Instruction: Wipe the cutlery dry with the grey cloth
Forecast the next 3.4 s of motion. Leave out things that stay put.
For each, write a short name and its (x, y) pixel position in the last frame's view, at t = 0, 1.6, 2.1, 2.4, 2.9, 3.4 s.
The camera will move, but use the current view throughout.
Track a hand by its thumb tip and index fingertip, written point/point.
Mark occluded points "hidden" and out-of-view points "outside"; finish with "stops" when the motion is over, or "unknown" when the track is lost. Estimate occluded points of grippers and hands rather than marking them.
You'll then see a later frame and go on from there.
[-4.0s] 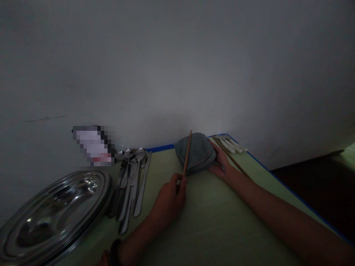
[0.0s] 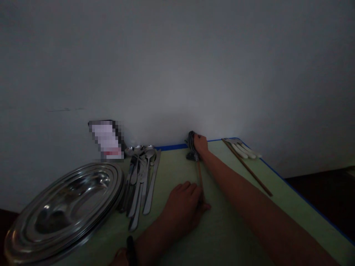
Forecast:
grey cloth: (191, 146) (199, 152) (199, 150) (199, 148) (202, 151) (199, 156)
long wooden chopstick: (200, 176) (204, 167) (203, 167) (203, 167) (201, 164) (200, 172)
left hand: (207, 208)/(201, 204) (204, 196)/(199, 197) (202, 197)/(199, 198) (201, 195)/(198, 198) (203, 198)/(202, 192) (206, 204)/(207, 200)
right hand: (195, 134)/(191, 140) (206, 139)/(200, 142) unknown

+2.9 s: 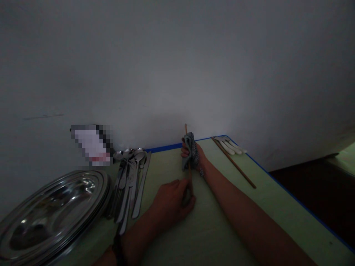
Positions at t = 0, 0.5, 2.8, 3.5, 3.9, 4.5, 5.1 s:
grey cloth: (190, 151) (187, 156) (179, 158) (178, 152) (178, 149) (177, 163) (176, 149)
long wooden chopstick: (189, 164) (188, 172) (186, 174) (185, 174) (185, 173) stops
left hand: (191, 198)/(190, 191) (193, 203)/(194, 199) (193, 206)/(193, 202) (195, 207)/(193, 204) (194, 205)/(193, 203) (194, 206)/(193, 203) (193, 203)/(193, 203)
right hand: (187, 140)/(185, 144) (186, 142)/(187, 149) (184, 146)/(181, 150) (180, 140)/(179, 143) (180, 136)/(178, 140) (181, 149)/(178, 155) (179, 137)/(177, 140)

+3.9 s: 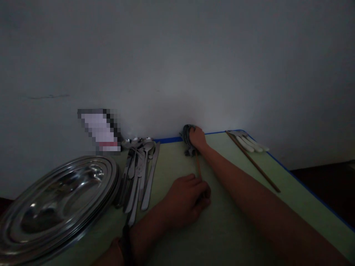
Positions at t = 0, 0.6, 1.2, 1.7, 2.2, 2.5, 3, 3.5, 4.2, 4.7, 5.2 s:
grey cloth: (188, 140) (188, 155) (187, 141) (186, 142) (187, 160) (185, 150) (184, 137) (198, 148) (191, 154) (192, 154) (201, 147)
long wooden chopstick: (199, 168) (196, 166) (197, 166) (197, 166) (193, 167) (193, 165) (196, 164) (202, 160) (199, 144) (202, 140) (204, 151)
left hand: (208, 202)/(207, 201) (208, 203)/(206, 200) (206, 200)/(207, 200) (207, 202)/(207, 201) (208, 206)/(206, 203) (206, 201)/(206, 201) (206, 200)/(207, 200) (201, 193)/(202, 189) (186, 176)/(193, 174) (186, 175)/(190, 170) (196, 178)/(193, 186)
right hand: (192, 127)/(189, 131) (194, 141)/(190, 147) (191, 127)/(188, 131) (190, 129)/(189, 133) (191, 147)/(189, 152) (189, 135)/(188, 141) (188, 125)/(185, 130) (204, 134)/(197, 140) (193, 146)/(188, 152) (202, 139)/(189, 147) (212, 137)/(196, 141)

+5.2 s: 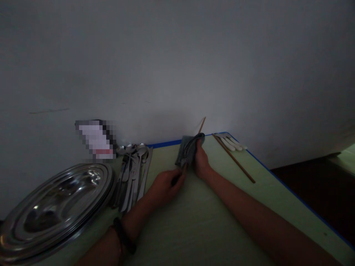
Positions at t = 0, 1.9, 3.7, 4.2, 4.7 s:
grey cloth: (189, 150) (184, 148) hidden (196, 141) hidden
long wooden chopstick: (190, 152) (187, 166) (189, 173) (193, 175) (186, 184)
left hand: (184, 177)/(182, 184) (187, 192)/(181, 198) (187, 192)/(185, 198) (191, 196)/(188, 200) (188, 190)/(184, 199)
right hand: (197, 140)/(185, 145) (186, 143)/(181, 149) unknown

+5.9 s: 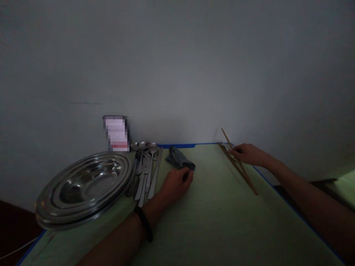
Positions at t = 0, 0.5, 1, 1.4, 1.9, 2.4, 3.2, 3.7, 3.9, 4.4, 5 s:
grey cloth: (180, 159) (180, 159) (180, 159) (177, 160) (176, 160) (177, 160) (195, 149) (198, 145) (190, 151) (183, 160) (188, 164)
long wooden chopstick: (235, 154) (236, 163) (237, 166) stops
steel spoon: (152, 166) (152, 166) (152, 166) (152, 166) (152, 166) (158, 168) (162, 164) (179, 164) (169, 158) (168, 160) (173, 162)
left hand: (192, 173)/(190, 182) (194, 175)/(190, 185) (181, 176)/(182, 172) (169, 179)/(164, 167) (165, 174)/(163, 164) (153, 173)/(157, 172) (162, 169)/(160, 171) (178, 169)/(178, 168) (173, 163)/(171, 161) (172, 163)/(170, 159) (175, 166)/(175, 160)
right hand: (228, 151)/(233, 159) (227, 158)/(230, 157) (192, 163)/(194, 161) (181, 169)/(181, 164) (182, 170)/(180, 165) (182, 170)/(181, 164) (199, 152)/(197, 154) (202, 149)/(201, 147) (196, 154)/(195, 153) (195, 151)/(193, 147) (192, 156)/(188, 154)

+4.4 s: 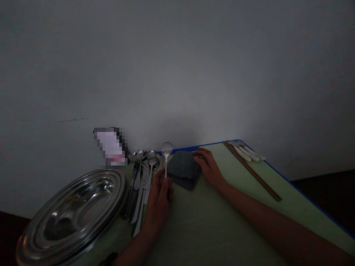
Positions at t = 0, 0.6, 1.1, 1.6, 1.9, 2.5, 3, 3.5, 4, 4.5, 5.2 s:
grey cloth: (184, 169) (190, 174) (193, 160) (195, 164) (196, 162) (200, 161) (203, 158) (194, 157) (203, 158) (198, 159) (194, 164)
steel spoon: (166, 172) (172, 173) (178, 176) (181, 177) (181, 176) (189, 182) (196, 184) (189, 176) (188, 178) (189, 180) (190, 183)
left hand: (170, 177)/(169, 170) (174, 179)/(175, 171) (176, 180)/(179, 177) (179, 184)/(180, 177) (180, 186)/(183, 187) (188, 197)/(194, 195) (197, 217)/(202, 206) (185, 198)/(192, 197) (185, 199)/(192, 198) (188, 203)/(194, 200) (189, 206)/(197, 203)
right hand: (197, 158)/(194, 153) (194, 163)/(190, 161) (203, 158)/(201, 156) (206, 152)/(202, 155) (205, 153)/(202, 158) (198, 156)/(196, 156) (204, 150)/(198, 151) (199, 157)/(198, 153) (206, 150)/(201, 152) (203, 153)/(199, 153) (194, 158)/(193, 154)

